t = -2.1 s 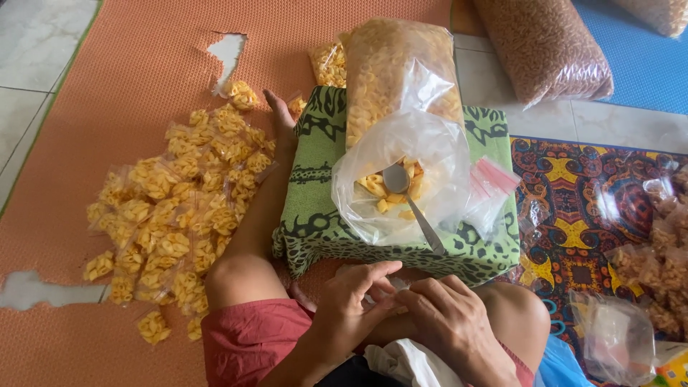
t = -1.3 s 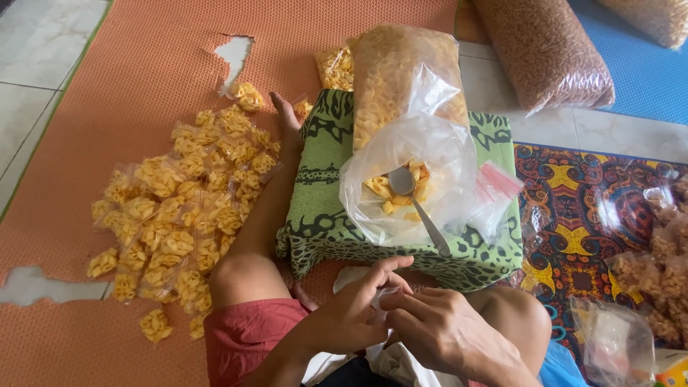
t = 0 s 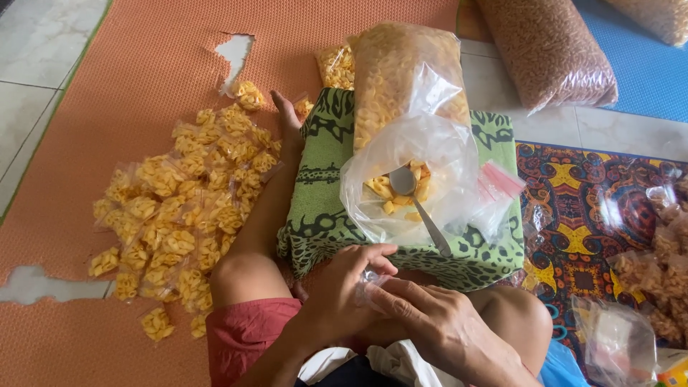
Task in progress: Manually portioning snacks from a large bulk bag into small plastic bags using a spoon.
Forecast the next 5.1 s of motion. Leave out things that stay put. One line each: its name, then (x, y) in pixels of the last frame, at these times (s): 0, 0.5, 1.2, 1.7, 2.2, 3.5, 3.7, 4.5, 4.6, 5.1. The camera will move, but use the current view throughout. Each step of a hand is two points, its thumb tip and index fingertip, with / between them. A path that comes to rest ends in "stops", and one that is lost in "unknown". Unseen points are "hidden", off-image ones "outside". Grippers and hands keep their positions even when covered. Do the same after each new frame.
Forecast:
metal spoon: (420, 210) (420, 210) (396, 208) (429, 223) (433, 282) (440, 219) (410, 205) (441, 219) (449, 234) (411, 290)
small zip bag of yellow snacks: (371, 285) (368, 276) (348, 259) (344, 253) (344, 258) (355, 262) (351, 262) (351, 259) (352, 257) (362, 261)
left hand: (399, 309)/(392, 245) (394, 285)/(385, 248) (372, 269)/(353, 221) (369, 257)/(354, 222) (358, 262)/(353, 221) (381, 267)/(358, 219) (380, 267)/(354, 218) (379, 265)/(352, 216) (378, 264)/(353, 215) (380, 275)/(363, 221)
right hand: (393, 324)/(369, 291) (446, 267)/(467, 225) (404, 231)/(406, 218) (466, 261)/(472, 246) (486, 313)/(486, 297) (455, 242)/(460, 241) (413, 222)/(413, 218) (480, 250)/(481, 246) (493, 263)/(497, 257) (444, 307)/(447, 308)

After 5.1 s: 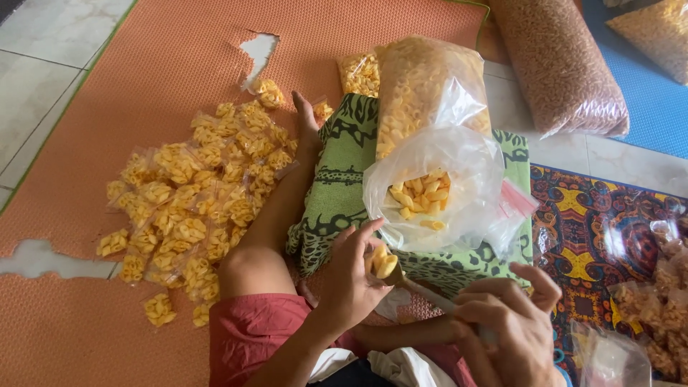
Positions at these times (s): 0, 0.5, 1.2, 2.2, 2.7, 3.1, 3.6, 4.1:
metal spoon: (430, 296) (443, 291) (426, 299) (460, 214) (422, 217) (454, 225) (473, 274) (425, 297)
small zip bag of yellow snacks: (376, 263) (376, 266) (379, 292) (372, 274) (361, 265) (367, 265) (371, 261) (372, 261)
left hand: (391, 279)/(382, 224) (398, 276)/(379, 222) (396, 319)/(408, 233) (400, 297)/(388, 217) (387, 282)/(366, 211) (392, 274)/(372, 214) (396, 271)/(369, 210) (389, 271)/(369, 212)
right hand: (461, 315)/(465, 315) (475, 330)/(489, 346) (473, 334)/(471, 326) (495, 234)/(486, 232) (434, 232)/(434, 230) (490, 249)/(486, 244) (533, 295)/(524, 291) (457, 351)/(463, 347)

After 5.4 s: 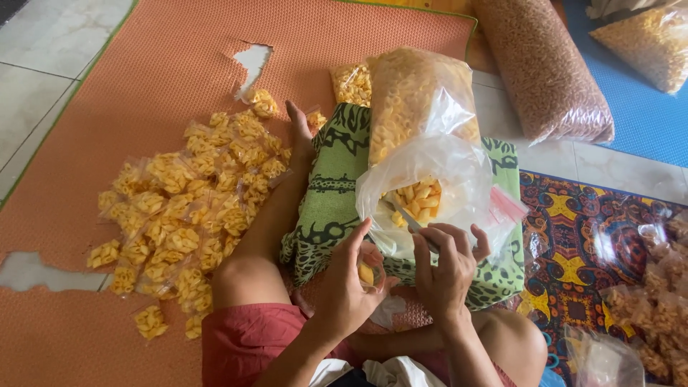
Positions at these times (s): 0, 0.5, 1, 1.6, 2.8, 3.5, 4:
metal spoon: (409, 219) (441, 237) (445, 306) (453, 280) hidden (436, 230) (436, 230)
small zip bag of yellow snacks: (369, 273) (363, 269) (369, 270) (379, 276) (405, 280) (403, 258) (404, 283)
left hand: (395, 280)/(367, 221) (390, 275)/(360, 219) (383, 277)/(367, 221) (405, 293)/(374, 223) (425, 285)/(449, 187) (395, 268)/(411, 231) (404, 301)/(417, 258)
right hand: (419, 235)/(423, 234) (474, 273)/(472, 272) (491, 344)/(492, 340) (473, 333)/(478, 336) (441, 277)/(426, 257) (440, 260)/(430, 239) (421, 297)/(425, 280)

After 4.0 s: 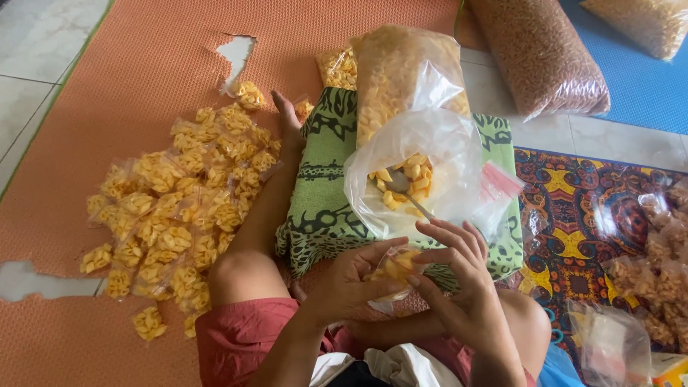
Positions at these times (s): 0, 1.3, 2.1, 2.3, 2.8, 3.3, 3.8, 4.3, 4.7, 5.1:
small zip bag of yellow snacks: (393, 271) (399, 273) (409, 264) (413, 261) (406, 273) (409, 269) (401, 267) (388, 307) (380, 290) (388, 271)
left hand: (394, 289)/(406, 245) (387, 262)/(385, 254) (413, 295)/(402, 247) (415, 290)/(408, 240) (410, 279)/(410, 247) (401, 259)/(405, 258) (401, 258)/(390, 252) (391, 275)/(406, 231) (374, 266)/(399, 251) (381, 287)/(386, 253)
right hand: (410, 283)/(412, 266) (424, 282)/(430, 258) (438, 273)/(443, 268) (446, 265)/(450, 261) (430, 288)/(455, 240) (429, 273)/(434, 270) (421, 279)/(434, 279) (419, 280)/(403, 248) (416, 279)/(419, 280) (422, 265)/(417, 241)

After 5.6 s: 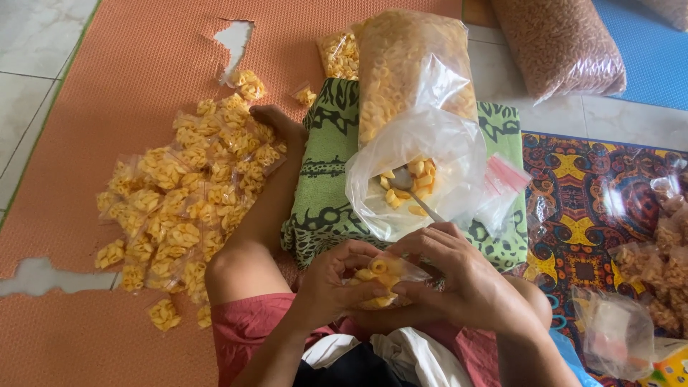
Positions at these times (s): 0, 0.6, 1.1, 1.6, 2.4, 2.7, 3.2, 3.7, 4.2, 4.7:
small zip bag of yellow snacks: (385, 279) (379, 267) (382, 269) (384, 283) (388, 287) (393, 291) (398, 294) (399, 301) (398, 304) (401, 308)
left hand: (381, 295)/(380, 257) (371, 274)/(370, 247) (368, 261)/(362, 261) (370, 267)/(359, 267) (374, 277)/(364, 275) (389, 296)/(377, 258) (391, 294)/(378, 262) (395, 296)/(381, 268) (398, 300)/(388, 275) (408, 312)/(397, 271)
right hand: (398, 291)/(389, 260) (409, 278)/(398, 244) (410, 268)/(412, 266) (418, 276)/(419, 274) (418, 286)/(420, 285) (421, 293)/(425, 293) (424, 294)/(425, 295) (418, 299)/(420, 295) (415, 300)/(416, 297) (411, 304)/(418, 304)

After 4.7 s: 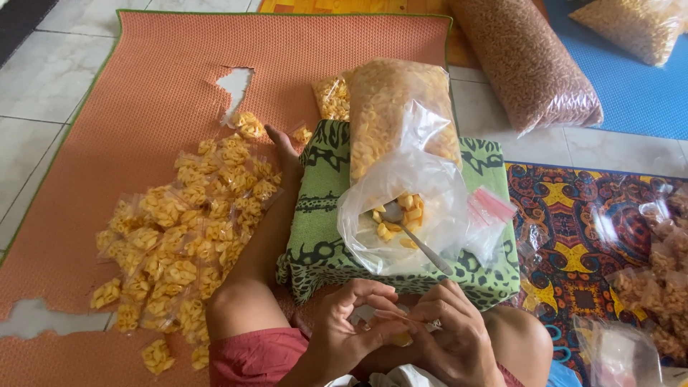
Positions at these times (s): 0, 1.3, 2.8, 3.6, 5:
small zip bag of yellow snacks: (396, 330) (392, 330) (200, 235) hidden hidden
small empty clear zip bag: hidden hidden (478, 215) (451, 308) (354, 317)
left hand: (403, 334)/(391, 293) (380, 350)/(362, 330) (204, 258)/(203, 247) (414, 349)/(419, 290) (355, 312)/(350, 305)
right hand: (405, 326)/(412, 326) (392, 352)/(397, 328) (454, 246)/(455, 229) (463, 343)/(466, 337) (387, 323)/(388, 317)

